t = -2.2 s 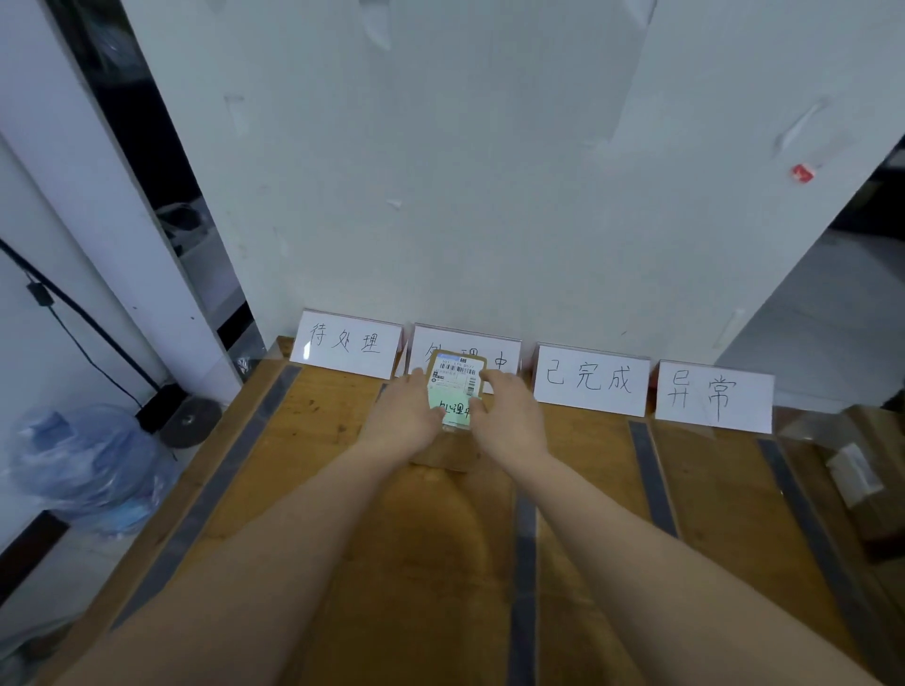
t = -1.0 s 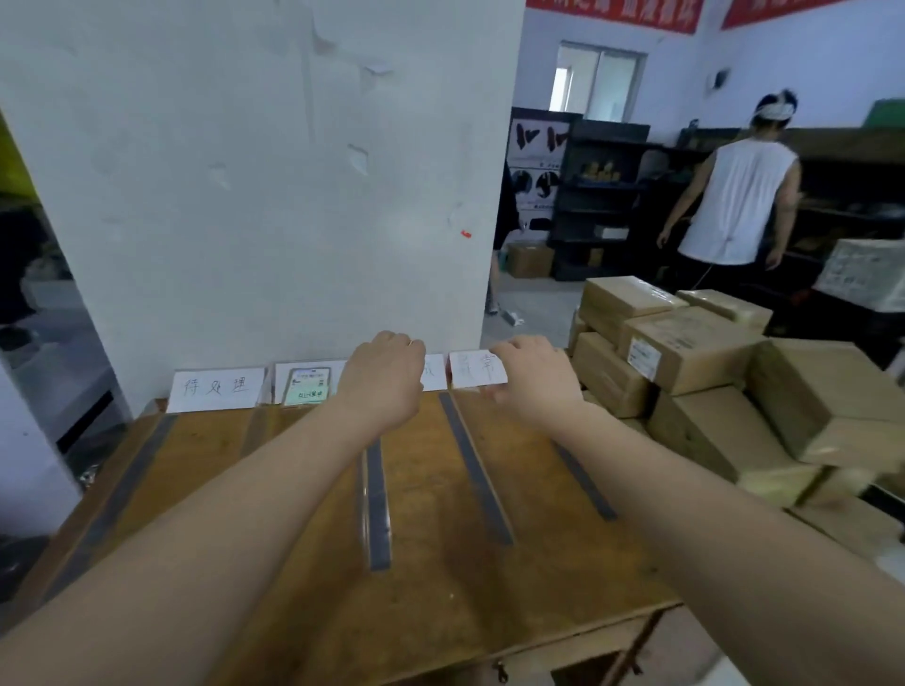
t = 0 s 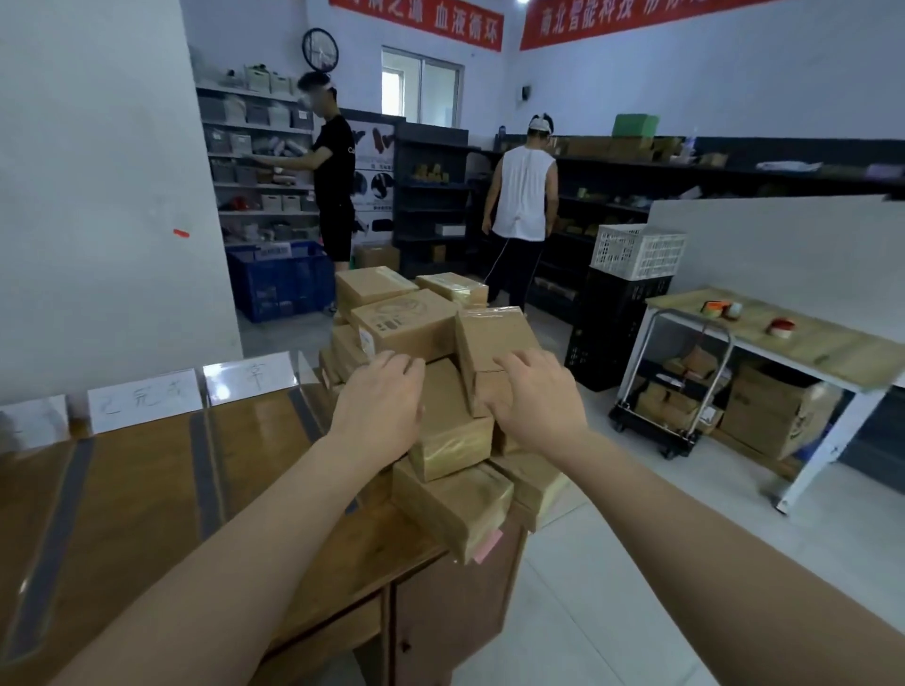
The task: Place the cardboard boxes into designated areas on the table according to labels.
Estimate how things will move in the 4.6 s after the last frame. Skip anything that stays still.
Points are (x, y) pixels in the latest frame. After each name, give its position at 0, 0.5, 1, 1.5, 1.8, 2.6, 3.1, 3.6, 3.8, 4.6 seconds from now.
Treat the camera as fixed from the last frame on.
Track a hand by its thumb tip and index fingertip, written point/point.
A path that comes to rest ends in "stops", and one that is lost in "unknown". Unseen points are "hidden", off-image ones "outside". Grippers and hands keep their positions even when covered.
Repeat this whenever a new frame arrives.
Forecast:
medium box with green 待处理 note: (498, 354) (495, 359) (509, 347) (511, 341) (476, 343) (359, 391) (195, 417) outside outside outside
left hand: (425, 397)/(422, 358) (481, 381)/(470, 352) (511, 372)/(490, 327) (474, 346)/(458, 332) (464, 330)/(430, 338) (347, 379)/(251, 386) (183, 446)/(161, 441) outside outside outside
right hand: (486, 392)/(496, 359) (508, 395)/(513, 351) (518, 369)/(527, 333) (559, 330)/(547, 329) (546, 329)/(522, 342) (427, 345)/(416, 351) (269, 383)/(277, 393) (31, 451)/(27, 464) outside outside

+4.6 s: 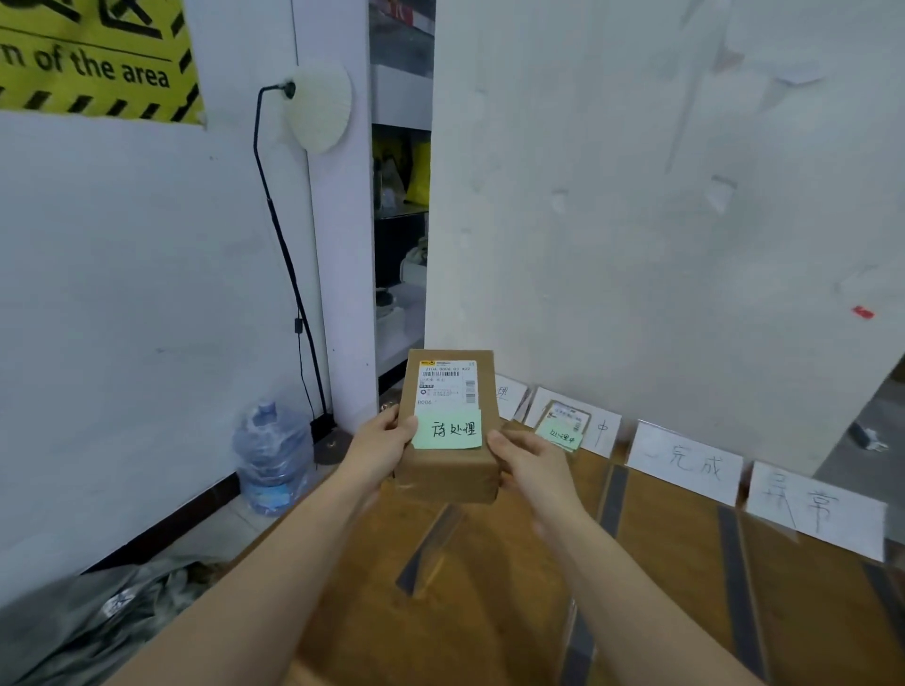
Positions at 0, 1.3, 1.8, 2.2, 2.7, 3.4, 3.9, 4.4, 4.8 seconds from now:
medium box with green 待处理 note: (448, 421) (456, 402) (460, 411) stops
left hand: (412, 418)/(419, 411) (433, 392)/(440, 385) (435, 401)/(437, 388) (439, 406)/(440, 395) (447, 380)/(455, 358) (529, 419)/(558, 371) (718, 647)/(772, 590) outside unknown
right hand: (491, 431)/(495, 428) (471, 410)/(467, 409) (471, 420)/(486, 414) (467, 414)/(481, 402) (473, 389)/(490, 371) (604, 466)/(645, 414) outside unknown

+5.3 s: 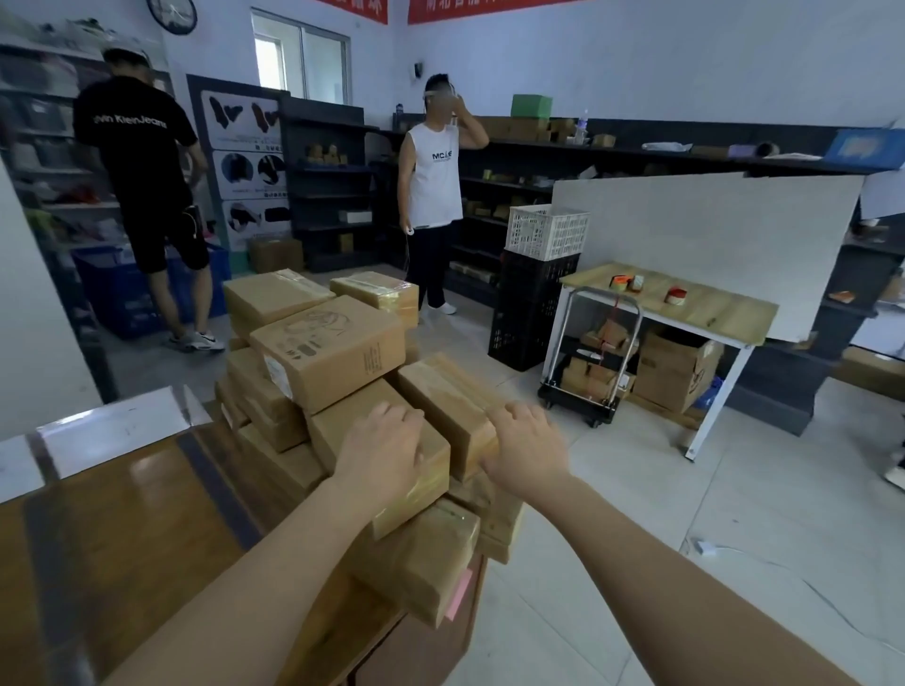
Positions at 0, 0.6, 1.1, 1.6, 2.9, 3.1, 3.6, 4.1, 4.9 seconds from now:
small box with green 异常 note: (450, 403) (449, 402) (487, 372) (447, 329) (138, 395) (135, 416) (129, 427) (134, 443) (132, 445)
left hand: (427, 445)/(424, 408) (442, 439)/(433, 418) (440, 421)/(425, 420) (485, 345)/(455, 338) (132, 411)/(102, 420) (121, 430)/(110, 433) (118, 440)/(110, 443) (114, 451)/(107, 450) (111, 461)/(100, 462)
right hand: (478, 449)/(488, 408) (460, 422)/(477, 388) (533, 358)/(520, 384) (507, 343)/(478, 357) (168, 407)/(184, 384) (156, 421)/(185, 396) (159, 426)/(171, 409) (158, 437)/(173, 427) (151, 445)/(159, 430)

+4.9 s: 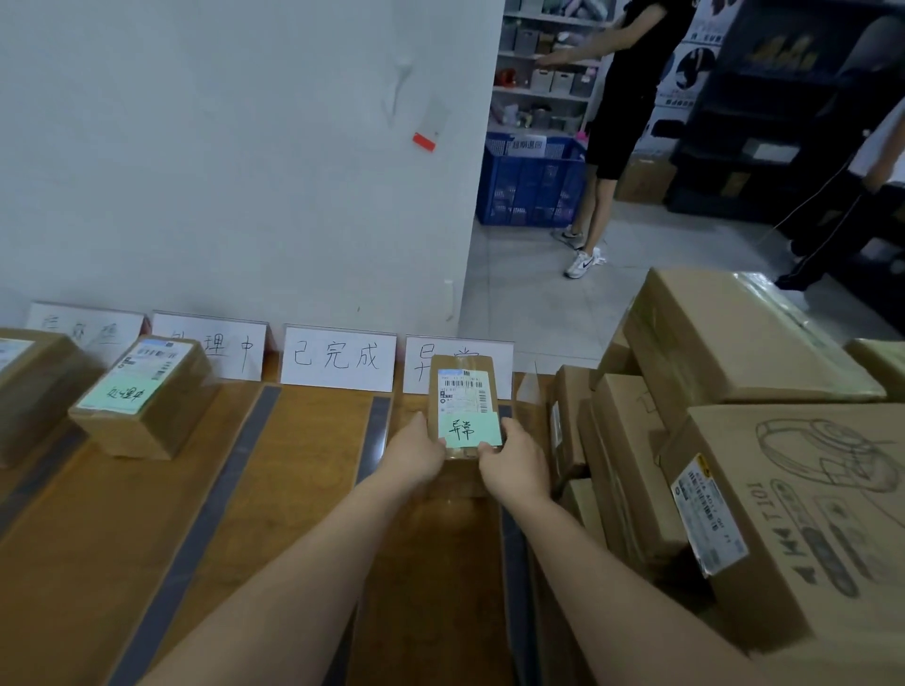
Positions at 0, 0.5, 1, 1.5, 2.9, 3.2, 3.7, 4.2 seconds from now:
left hand: (442, 437)/(434, 426) (442, 460)/(436, 417) (424, 614)/(439, 514) outside outside outside unknown
right hand: (481, 443)/(494, 423) (474, 463)/(491, 407) (564, 648)/(586, 528) outside outside unknown

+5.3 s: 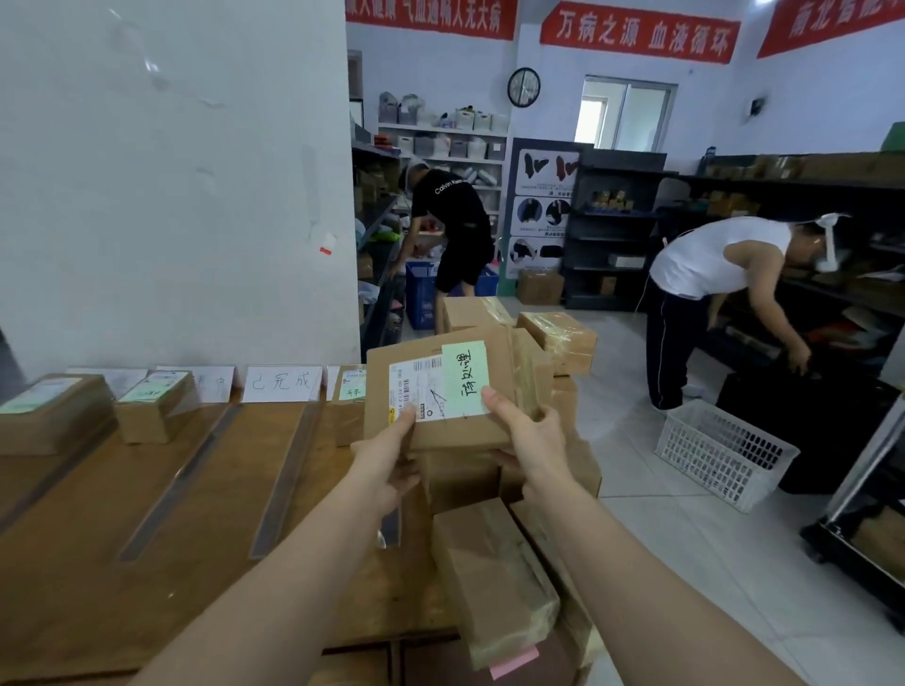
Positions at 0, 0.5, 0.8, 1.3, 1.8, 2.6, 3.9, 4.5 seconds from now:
large box with green 待处理 note: (450, 392) (400, 384) (371, 393) (274, 416) (77, 450) outside outside outside
left hand: (421, 408)/(387, 432) (369, 407)/(346, 396) (337, 412)/(313, 395) (238, 442)/(237, 429) (10, 460)/(2, 441) outside outside outside
right hand: (479, 386)/(533, 398) (440, 381)/(497, 339) (416, 381)/(455, 325) (313, 413)/(337, 391) (124, 440)/(161, 422) outside outside outside

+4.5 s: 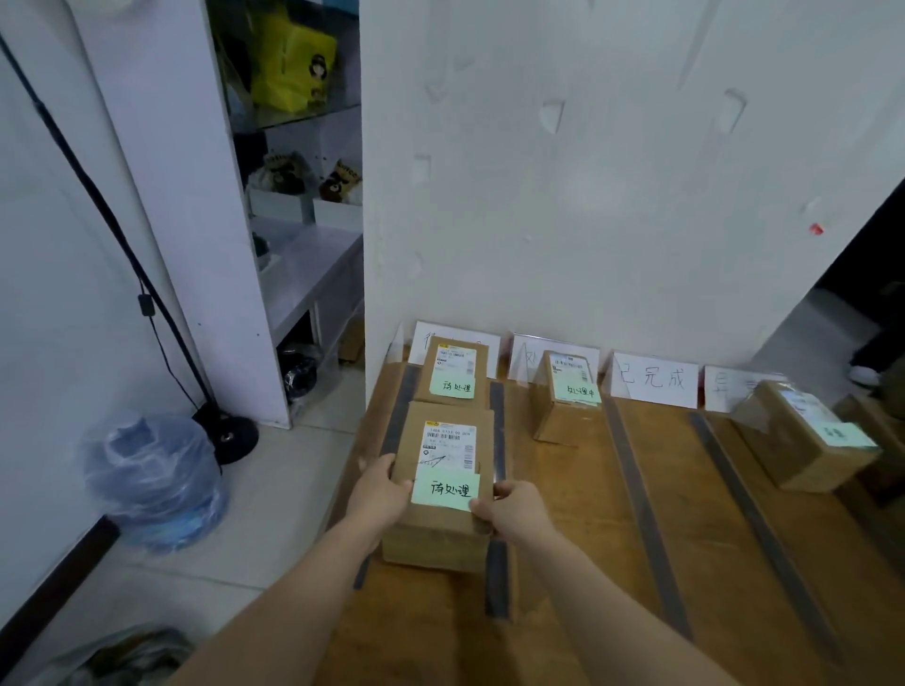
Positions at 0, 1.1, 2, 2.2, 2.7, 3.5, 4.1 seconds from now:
left hand: (406, 478)/(398, 455) (438, 452)/(440, 436) outside outside outside outside outside
right hand: (471, 502)/(478, 492) (496, 466)/(503, 440) outside outside outside outside outside

